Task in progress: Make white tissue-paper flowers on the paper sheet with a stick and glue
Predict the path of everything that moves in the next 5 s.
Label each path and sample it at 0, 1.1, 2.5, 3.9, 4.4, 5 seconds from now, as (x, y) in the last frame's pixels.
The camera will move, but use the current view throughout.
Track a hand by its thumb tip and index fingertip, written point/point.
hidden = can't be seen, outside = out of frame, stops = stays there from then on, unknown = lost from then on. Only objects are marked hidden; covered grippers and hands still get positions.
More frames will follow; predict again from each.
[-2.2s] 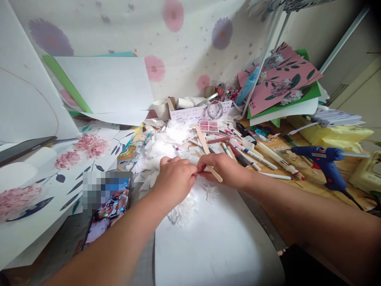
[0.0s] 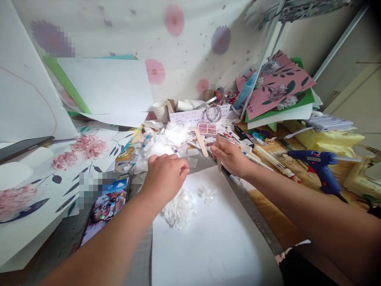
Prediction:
pointed wooden craft stick: (218, 156) (194, 148) (234, 183) (237, 185) (245, 184) (240, 185)
small white tissue piece: hidden hidden (222, 187) (214, 191) (208, 195) (212, 196)
left hand: (184, 169)/(185, 174) (185, 179)/(194, 178) (218, 200)/(218, 206) (209, 189)/(210, 196) (207, 195)/(211, 195) (208, 192)/(210, 197)
right hand: (210, 146)/(214, 157) (194, 162)/(196, 158) (232, 195)/(233, 198) (230, 184)/(229, 190) (241, 179)/(241, 184) (232, 182)/(233, 195)

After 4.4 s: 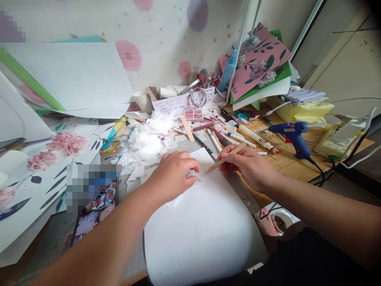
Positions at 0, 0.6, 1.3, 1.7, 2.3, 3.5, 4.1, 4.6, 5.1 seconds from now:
pointed wooden craft stick: (225, 159) (221, 161) (219, 159) (218, 159) (250, 128) (236, 160) (242, 174) (259, 164) (238, 166)
left hand: (193, 175)/(197, 175) (195, 172)/(197, 177) (194, 171)/(196, 176) (191, 167)/(194, 172) (174, 162)/(177, 165) (210, 166)/(214, 196) (218, 173)/(222, 203) (243, 267)/(239, 280) (186, 171)/(196, 173)
right hand: (221, 154)/(222, 159) (214, 160)/(216, 171) (213, 159)/(214, 163) (215, 157)/(216, 160) (247, 124)/(237, 132) (208, 153)/(208, 164) (215, 162)/(217, 173) (242, 166)/(238, 171) (225, 169)/(221, 171)

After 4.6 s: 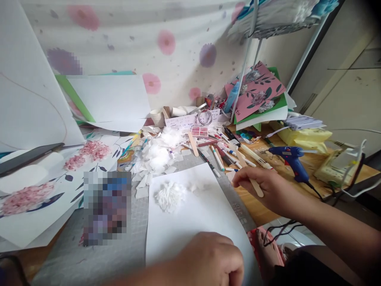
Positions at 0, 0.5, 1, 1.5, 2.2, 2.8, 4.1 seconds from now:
pointed wooden craft stick: (253, 182) (235, 182) (193, 150) (189, 147) (214, 170) (233, 187) (205, 203)
small white tissue piece: hidden hidden (183, 151) (182, 151) (197, 180) (192, 196) (197, 193)
left hand: (234, 279)/outside (189, 182)/(198, 185) (163, 156)/(164, 159) (174, 164)/(173, 174) (191, 183)/(188, 171) (192, 198)/(191, 203) (192, 199)/(197, 203)
right hand: (238, 183)/(235, 187) (224, 184)/(220, 186) (192, 158)/(187, 156) (188, 152)/(187, 153) (204, 184)/(207, 179) (219, 187)/(208, 185) (216, 220)/(213, 225)

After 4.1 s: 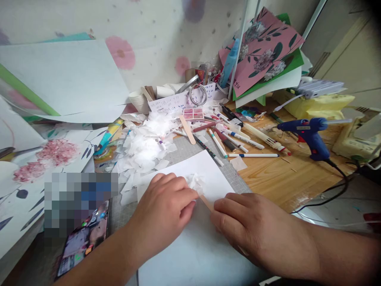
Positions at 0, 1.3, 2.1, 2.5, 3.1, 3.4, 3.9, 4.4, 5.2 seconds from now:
pointed wooden craft stick: (207, 203) (165, 143) (235, 157) (229, 169) (221, 171) (218, 175) (222, 168) (245, 177) (230, 184)
small white tissue piece: hidden (160, 150) (211, 176) (210, 187) (206, 189) (208, 195) (202, 194) stops
left hand: (191, 200)/(197, 203) (98, 141)/(102, 165) (173, 179)/(174, 180) (188, 196)/(197, 200) (193, 194)/(197, 198) (185, 195)/(190, 203) (188, 197)/(192, 204) (191, 195)/(195, 203) (196, 200)/(197, 210)
right hand: (224, 226)/(221, 231) (164, 153)/(165, 149) (216, 168)/(223, 163) (215, 180)/(216, 177) (219, 185)/(216, 185) (219, 190)/(214, 192) (216, 184)/(205, 173) (240, 179)/(239, 182) (223, 189)/(226, 189)

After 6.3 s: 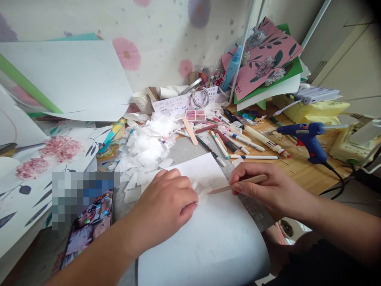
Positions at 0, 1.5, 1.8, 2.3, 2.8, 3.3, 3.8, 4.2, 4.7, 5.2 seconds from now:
pointed wooden craft stick: (238, 184) (203, 151) (156, 154) (185, 148) (220, 143) (205, 155) (194, 170) (192, 172) (189, 173) (200, 157)
small white tissue piece: hidden hidden (148, 167) (151, 174) (175, 183) (186, 191) (194, 196) (198, 197) stops
left hand: (193, 201)/(194, 208) (193, 209)/(204, 214) (194, 214)/(194, 223) (168, 171)/(174, 162) (179, 177)/(179, 181) (188, 191)/(186, 190) (191, 192)/(191, 193) (190, 193)/(192, 197) (190, 193)/(195, 195) (190, 194)/(192, 201)
right hand: (233, 186)/(235, 190) (197, 156)/(191, 157) (168, 164)/(159, 166) (178, 167)/(189, 161) (206, 150)/(202, 149) (207, 147)/(206, 165) (182, 162)/(190, 173) (180, 166)/(190, 175) (178, 169)/(192, 178) (189, 146)/(195, 162)

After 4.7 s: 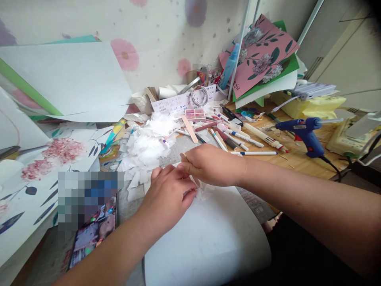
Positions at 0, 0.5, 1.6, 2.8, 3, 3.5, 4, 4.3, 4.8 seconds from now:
pointed wooden craft stick: (190, 170) (201, 154) (198, 171) (198, 165) (202, 161) (201, 162) (202, 161) (205, 149) (183, 137)
left hand: (192, 189)/(197, 192) (192, 190)/(194, 197) (186, 185)/(195, 189) (191, 193)/(197, 197) (190, 192)/(194, 200) (188, 191)/(198, 195) (184, 194)/(201, 200) (184, 194)/(201, 200) (198, 209)/(201, 211)
right hand: (180, 166)/(193, 175) (190, 143)/(196, 159) (188, 166)/(198, 176) (189, 157)/(195, 168) (192, 151)/(197, 163) (192, 154)/(197, 165) (195, 151)/(198, 162) (202, 134)/(201, 148) (183, 142)/(181, 146)

